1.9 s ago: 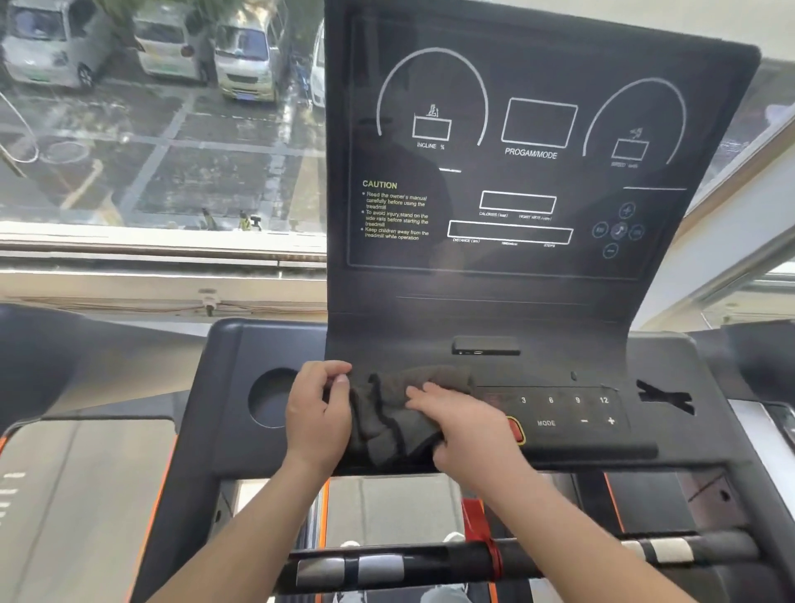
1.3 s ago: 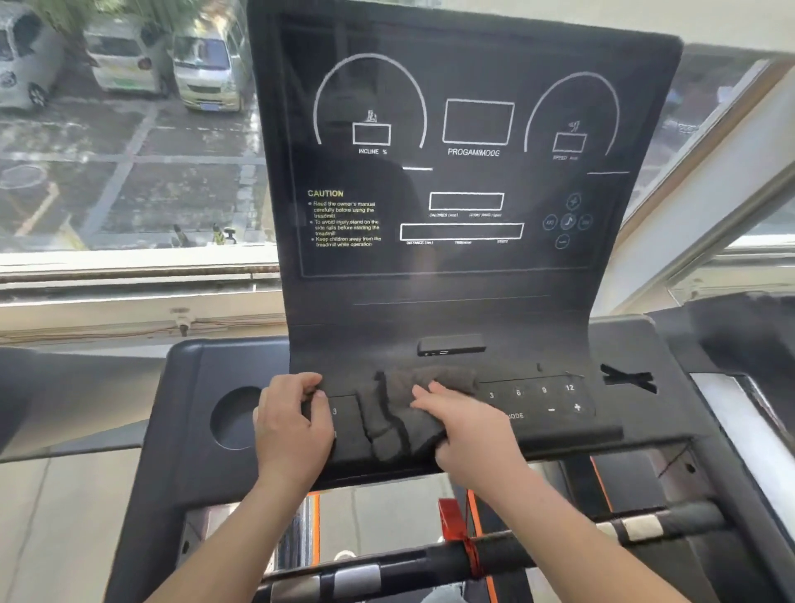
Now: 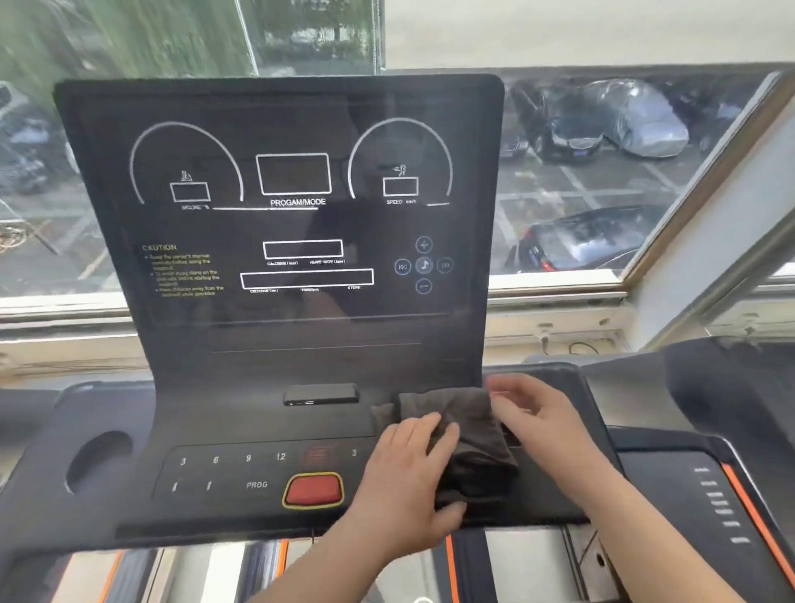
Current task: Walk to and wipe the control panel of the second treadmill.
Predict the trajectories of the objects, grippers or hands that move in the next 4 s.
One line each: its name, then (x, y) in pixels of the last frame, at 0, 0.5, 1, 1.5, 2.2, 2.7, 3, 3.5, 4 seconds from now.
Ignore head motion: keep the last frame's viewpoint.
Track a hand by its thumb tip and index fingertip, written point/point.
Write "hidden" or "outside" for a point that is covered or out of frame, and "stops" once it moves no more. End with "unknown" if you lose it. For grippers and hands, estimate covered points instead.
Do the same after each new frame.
dark gray cleaning cloth: (457, 439) (442, 393) (456, 403) (456, 399) (491, 453) (464, 430) (439, 441) (475, 447) (309, 447)
left hand: (464, 505)/(455, 426) (416, 393)/(436, 369) (433, 423)/(445, 388) (430, 426)/(441, 387) (468, 498)/(474, 454) (447, 482)/(444, 447) (415, 453)/(416, 419) (455, 456)/(458, 423) (283, 453)/(293, 429)
right hand: (493, 403)/(482, 381) (498, 358)/(478, 368) (497, 357)/(477, 374) (496, 357)/(477, 369) (482, 363)/(472, 377) (486, 368)/(490, 402) (475, 377)/(462, 384) (480, 373)/(481, 404) (357, 408)/(358, 436)

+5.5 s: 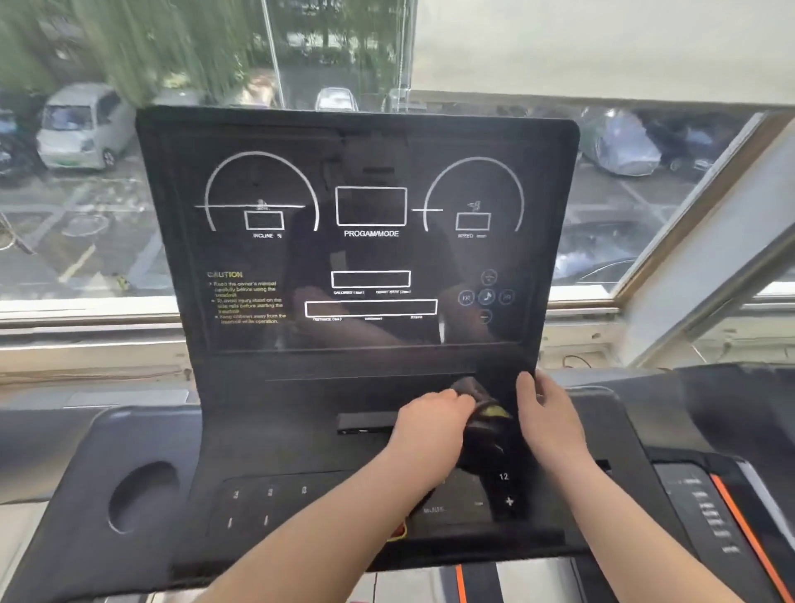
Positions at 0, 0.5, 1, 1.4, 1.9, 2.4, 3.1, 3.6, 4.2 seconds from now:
dark gray cleaning cloth: (482, 429) (528, 393) (449, 372) (344, 372) (367, 379) (368, 374) (539, 431) (542, 497) (423, 485)
left hand: (450, 425)/(460, 411) (502, 403)/(514, 374) (429, 407)/(444, 371) (338, 387)/(337, 365) (355, 398)/(362, 370) (368, 394)/(362, 375) (526, 455)/(521, 440) (518, 521)/(519, 496) (398, 482)/(407, 463)
right hand: (524, 373)/(516, 376) (550, 349)/(522, 373) (530, 347)/(518, 348) (528, 349)/(518, 347) (529, 348)/(521, 347) (534, 343)/(514, 349) (546, 368)/(513, 380) (542, 373)/(517, 379) (460, 423)/(459, 451)

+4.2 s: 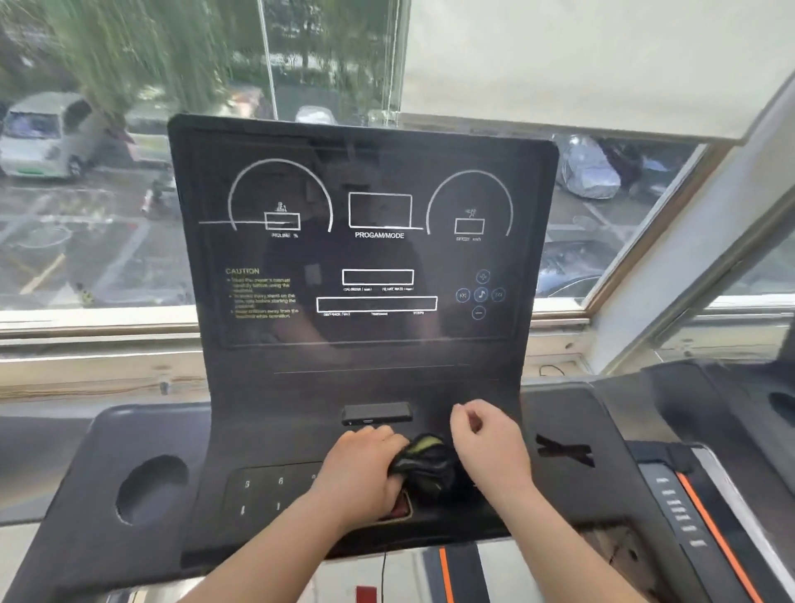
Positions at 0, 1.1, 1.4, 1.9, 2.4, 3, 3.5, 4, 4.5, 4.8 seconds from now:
dark gray cleaning cloth: (426, 466) (326, 506) (285, 388) (233, 120) (306, 259) (487, 180) (475, 351) (232, 415) (381, 456) (489, 445)
left hand: (403, 463)/(410, 447) (301, 509)/(308, 490) (275, 367)/(282, 372) (194, 126)/(183, 80) (263, 263)/(282, 216) (453, 208)/(459, 161) (446, 329)/(470, 325) (204, 436)/(192, 420) (366, 466)/(357, 454) (460, 455)/(462, 434)
right hand: (459, 408)/(459, 432) (375, 448)/(385, 479) (377, 396)/(370, 417) (346, 154)/(352, 110) (399, 152)/(388, 110) (565, 198)/(535, 197) (540, 303)/(528, 317) (400, 397)/(394, 412) (504, 430)/(515, 418) (548, 434)/(527, 435)

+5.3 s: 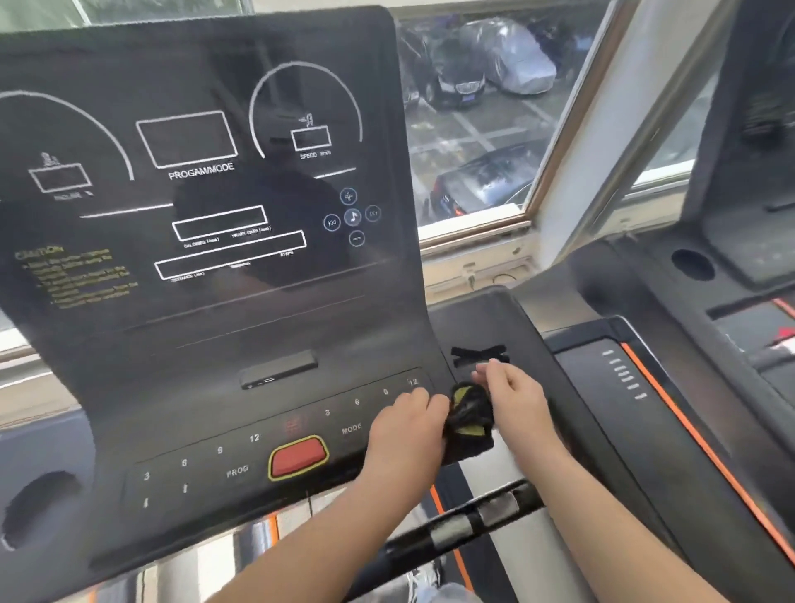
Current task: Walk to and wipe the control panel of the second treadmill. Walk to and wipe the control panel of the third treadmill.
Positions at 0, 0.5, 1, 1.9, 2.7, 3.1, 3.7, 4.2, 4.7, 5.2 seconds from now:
dark gray cleaning cloth: (466, 418) (507, 541) outside hidden outside outside outside outside outside outside
left hand: (431, 464)/(433, 436) (504, 594)/(497, 578) outside outside outside outside outside outside outside outside
right hand: (489, 364)/(470, 373) (520, 561)/(477, 563) outside unknown

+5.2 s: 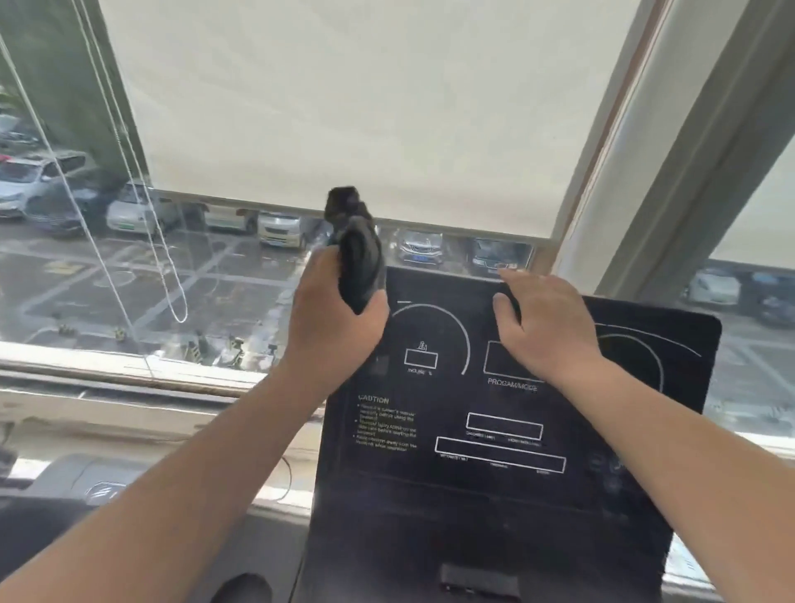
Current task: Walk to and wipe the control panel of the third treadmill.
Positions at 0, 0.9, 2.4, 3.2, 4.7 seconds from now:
dark gray cleaning cloth: (355, 255) (384, 314) (465, 391) (527, 328) (658, 481)
left hand: (379, 288)/(368, 257) (391, 359)/(405, 299) (455, 437)/(494, 384) (532, 375)/(555, 314) (626, 517)/(683, 491)
right hand: (498, 298)/(501, 276) (504, 292)/(504, 281) (618, 318)/(607, 295) (674, 318)/(643, 296) (750, 313)/(699, 305)

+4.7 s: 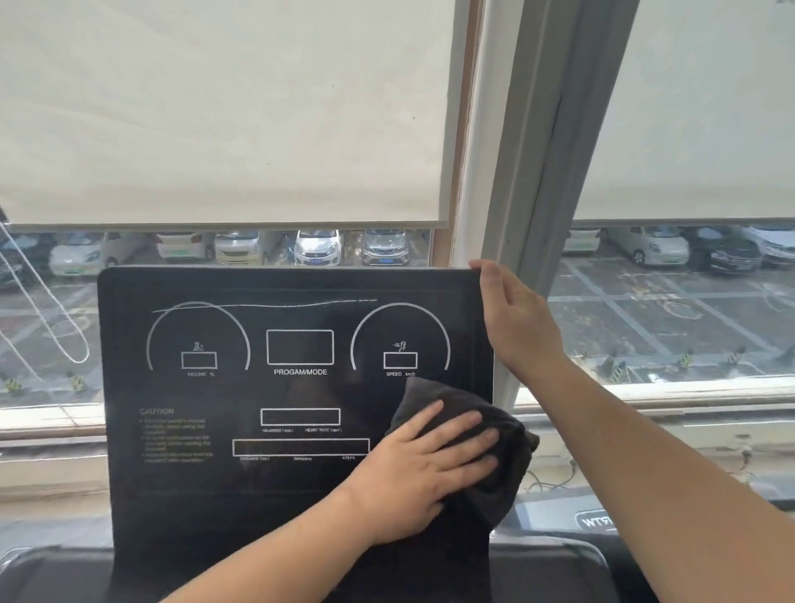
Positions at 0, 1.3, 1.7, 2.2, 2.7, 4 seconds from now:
dark gray cleaning cloth: (465, 445) (467, 393) (444, 409) (405, 372) (410, 521) (270, 539)
left hand: (434, 489)/(486, 451) (442, 432)/(494, 403) (445, 455)/(472, 398) (392, 413)/(427, 363) (400, 558)/(432, 551) (262, 557)/(274, 514)
right hand: (494, 261)/(467, 261) (504, 261)/(465, 265) (500, 266)/(471, 261) (512, 360)/(471, 384) (486, 443)/(464, 452) (494, 448)/(491, 436)

